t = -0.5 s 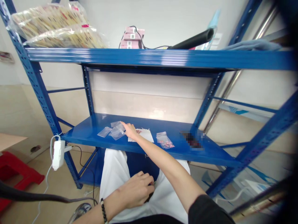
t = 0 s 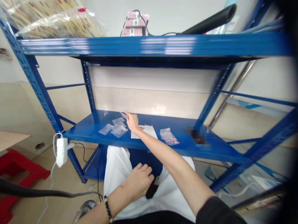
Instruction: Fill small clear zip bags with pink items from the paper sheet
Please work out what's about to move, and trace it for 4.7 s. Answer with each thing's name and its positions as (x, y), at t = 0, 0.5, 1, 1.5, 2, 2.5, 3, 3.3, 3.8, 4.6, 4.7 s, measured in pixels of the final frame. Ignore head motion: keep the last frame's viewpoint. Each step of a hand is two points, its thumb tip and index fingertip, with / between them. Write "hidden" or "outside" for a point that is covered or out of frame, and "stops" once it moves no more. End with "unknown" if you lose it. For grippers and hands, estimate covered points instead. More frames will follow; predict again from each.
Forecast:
small clear zip bag: (124, 116) (152, 156) (147, 170) (149, 166) (154, 165) (158, 170) (156, 169) (155, 168) hidden hidden hidden
left hand: (150, 183)/(150, 183) (148, 161)/(147, 162) (144, 168)/(141, 170) (148, 171)/(144, 173) (146, 167)/(144, 170) (157, 180)/(161, 160) (147, 167)/(153, 160) (148, 168)/(154, 163) (144, 169)/(151, 161) (151, 189)/(155, 184) (151, 193)/(155, 185)
right hand: (127, 117)/(124, 113) (153, 159)/(155, 150) (156, 170)/(160, 160) (151, 172)/(154, 158) (158, 169)/(152, 155) (158, 168)/(158, 158) (160, 166)/(156, 158) (159, 172)/(150, 173) (158, 180)/(144, 173) (148, 197)/(140, 189) (147, 199)/(141, 193)

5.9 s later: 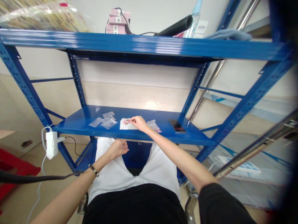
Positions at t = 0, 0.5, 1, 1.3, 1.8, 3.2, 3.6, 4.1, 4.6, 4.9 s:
small clear zip bag: (124, 147) (119, 142) (116, 141) (116, 139) (116, 138) (121, 147) (121, 145) stops
left hand: (129, 150)/(127, 149) (128, 141)/(125, 142) (126, 138)/(124, 139) (125, 137)/(122, 138) (125, 137)/(123, 138) (128, 141)/(128, 140) (129, 142)/(129, 141) (127, 140)/(127, 140) (126, 138)/(124, 139) (125, 138)/(124, 138)
right hand: (131, 122)/(130, 122) (126, 123)/(125, 123) (120, 122)/(120, 122) (117, 133)/(116, 134) (125, 122)/(125, 122) (131, 121)/(130, 121) (124, 122)/(124, 122) (123, 121)/(123, 122) (117, 133)/(117, 134) (117, 127)/(116, 128)

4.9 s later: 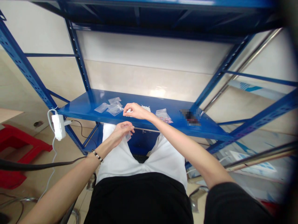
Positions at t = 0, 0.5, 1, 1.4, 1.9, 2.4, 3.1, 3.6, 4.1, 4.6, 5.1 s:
small clear zip bag: (127, 133) (127, 134) (128, 135) (128, 134) (128, 135) (129, 138) (139, 151) (137, 147) (133, 137) (131, 134) (132, 138)
left hand: (135, 127)/(133, 127) (135, 126)/(134, 128) (134, 124)/(135, 125) (133, 124)/(134, 126) (134, 125)/(133, 127) (135, 128)/(135, 129) (148, 148)/(148, 150) (148, 143)/(146, 143) (140, 131)/(140, 131) (138, 127)/(137, 128) (140, 133)/(139, 133)
right hand: (125, 114)/(124, 115) (141, 105)/(139, 105) unknown

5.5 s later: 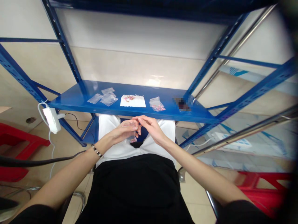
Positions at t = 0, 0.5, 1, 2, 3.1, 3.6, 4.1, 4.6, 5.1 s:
small clear zip bag: (131, 136) (135, 136) (137, 131) (140, 133) (140, 131) (142, 136) (140, 133) stops
left hand: (139, 128)/(138, 129) (142, 128)/(144, 123) (137, 122)/(138, 125) (140, 125)/(139, 128) (141, 123)/(139, 127) (144, 128)/(141, 133) (142, 125)/(139, 131) (143, 128)/(141, 131) (143, 127)/(141, 128)
right hand: (139, 119)/(133, 119) (137, 136)/(137, 139) (139, 137)/(141, 137) (145, 127)/(142, 132) (146, 125)/(144, 129) (144, 127)/(144, 133) (145, 126)/(143, 128) stops

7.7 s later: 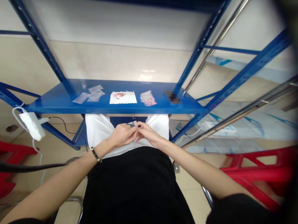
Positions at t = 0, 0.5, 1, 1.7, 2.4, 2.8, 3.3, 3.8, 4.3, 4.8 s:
small clear zip bag: (132, 125) (133, 123) (134, 126) (132, 123) (132, 124) (129, 122) (132, 119) (134, 124) (117, 115) (113, 114)
left hand: (137, 134)/(136, 135) (133, 127)/(131, 131) (135, 131)/(132, 129) (134, 129)/(130, 130) (129, 127)/(127, 130) (131, 129)/(129, 133) (128, 125)/(126, 129) (135, 131)/(136, 116) (121, 117)/(122, 112) (118, 117)/(120, 110)
right hand: (135, 130)/(137, 130) (134, 124)/(132, 129) (133, 126)/(132, 131) (134, 126)/(132, 131) (136, 127)/(135, 129) (135, 127)/(134, 127) (137, 122)/(137, 125) (136, 124)/(136, 128) (128, 98)/(127, 99) (116, 95)/(118, 96)

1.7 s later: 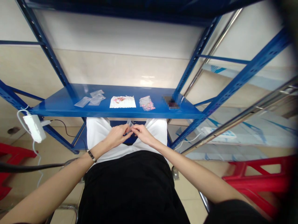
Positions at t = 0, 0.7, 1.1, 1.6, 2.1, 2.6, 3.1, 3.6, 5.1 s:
small clear zip bag: (129, 126) (130, 127) (126, 125) (130, 122) (132, 127) (116, 118) (111, 117) (108, 117) (112, 121)
left hand: (132, 133)/(128, 133) (127, 130)/(125, 133) (129, 132)/(126, 136) (126, 128)/(123, 132) (133, 134)/(134, 120) (120, 120)/(121, 115) (117, 120)/(119, 114) (116, 116)/(117, 114) (120, 120)/(120, 120)
right hand: (132, 129)/(130, 134) (134, 130)/(133, 132) (133, 130)/(132, 130) (135, 126)/(135, 129) (133, 127)/(133, 131) (126, 102)/(126, 103) (115, 99)/(117, 100) (108, 103)/(109, 103) (115, 100)/(117, 99)

